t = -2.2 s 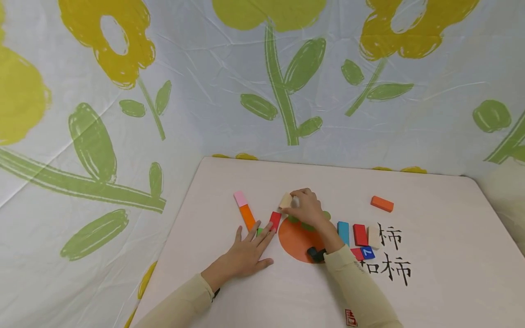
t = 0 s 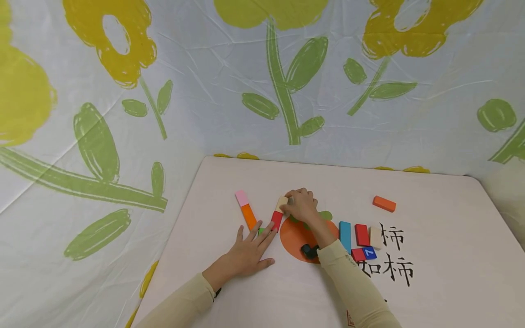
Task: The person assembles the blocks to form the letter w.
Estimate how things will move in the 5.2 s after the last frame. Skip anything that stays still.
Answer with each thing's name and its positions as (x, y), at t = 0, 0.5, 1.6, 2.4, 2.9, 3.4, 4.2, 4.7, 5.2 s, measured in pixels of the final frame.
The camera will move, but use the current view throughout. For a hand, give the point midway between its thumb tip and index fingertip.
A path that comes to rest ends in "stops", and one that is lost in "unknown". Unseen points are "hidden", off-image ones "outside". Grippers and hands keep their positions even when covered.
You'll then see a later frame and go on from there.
small red square block: (358, 254) (358, 254) (358, 254) (358, 254) (358, 254) (359, 252) (350, 236) (327, 209) (305, 195)
right hand: (284, 202) (283, 202) (297, 198) (347, 232) (362, 255) (362, 257) (353, 241) (329, 214) (308, 198)

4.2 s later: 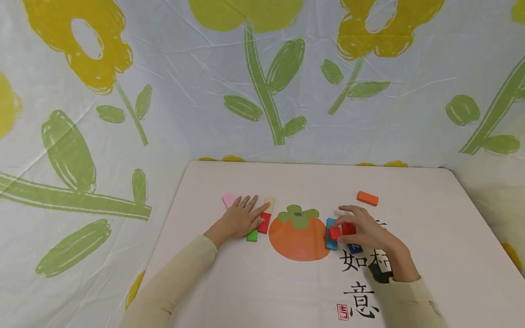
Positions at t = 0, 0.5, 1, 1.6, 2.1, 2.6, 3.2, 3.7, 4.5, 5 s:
small red square block: (336, 232) (312, 207) (291, 195) (281, 192) stops
right hand: (338, 237) (314, 211) (293, 197) (282, 194) (281, 195) (280, 195) (280, 195) (280, 196) (298, 195) (318, 203)

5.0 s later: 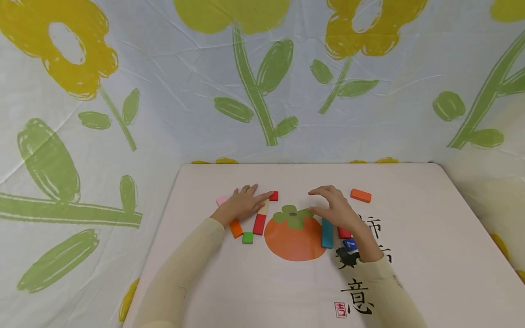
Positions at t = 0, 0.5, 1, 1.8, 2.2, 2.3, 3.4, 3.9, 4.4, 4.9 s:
red rectangular block: (345, 233) (345, 233) (345, 233) (343, 226) (342, 226) (342, 226) (341, 223) (333, 216) (309, 202) (288, 201)
right hand: (311, 203) (329, 209) (341, 216) (341, 230) (340, 228) (340, 227) (345, 226) (339, 218) (313, 204) (292, 203)

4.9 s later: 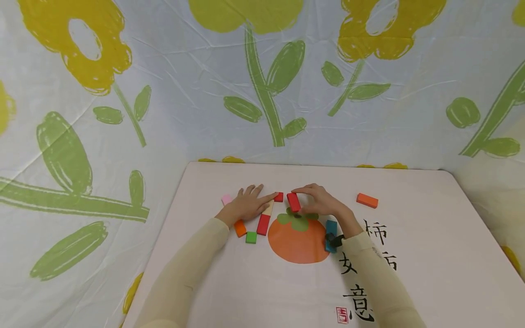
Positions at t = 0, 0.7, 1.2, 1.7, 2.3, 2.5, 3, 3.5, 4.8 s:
right hand: (298, 204) (293, 210) (293, 209) (293, 209) (292, 209) (293, 209) (305, 207) (332, 218) (364, 234)

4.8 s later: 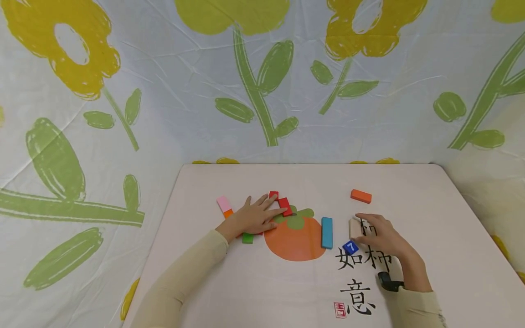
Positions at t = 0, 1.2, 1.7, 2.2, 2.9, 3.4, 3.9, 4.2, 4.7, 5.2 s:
pale wooden rectangular block: (354, 228) (348, 221) (312, 218) (294, 223) (291, 226) stops
right hand: (357, 228) (351, 223) (316, 219) (297, 224) stops

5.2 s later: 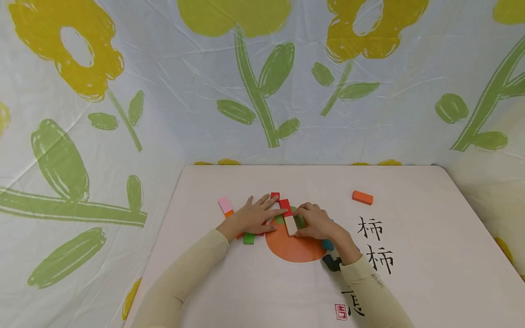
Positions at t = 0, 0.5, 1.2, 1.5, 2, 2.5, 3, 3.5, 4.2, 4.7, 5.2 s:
blue number 7 block: (350, 249) (350, 249) (350, 249) (350, 249) (350, 249) (351, 248) (351, 249) (351, 248) (338, 231) (315, 228) (305, 235)
right hand: (295, 226) (295, 226) (310, 219) (326, 224) (348, 240) (353, 249) (353, 250) (353, 250) (342, 234) (318, 231) (308, 236)

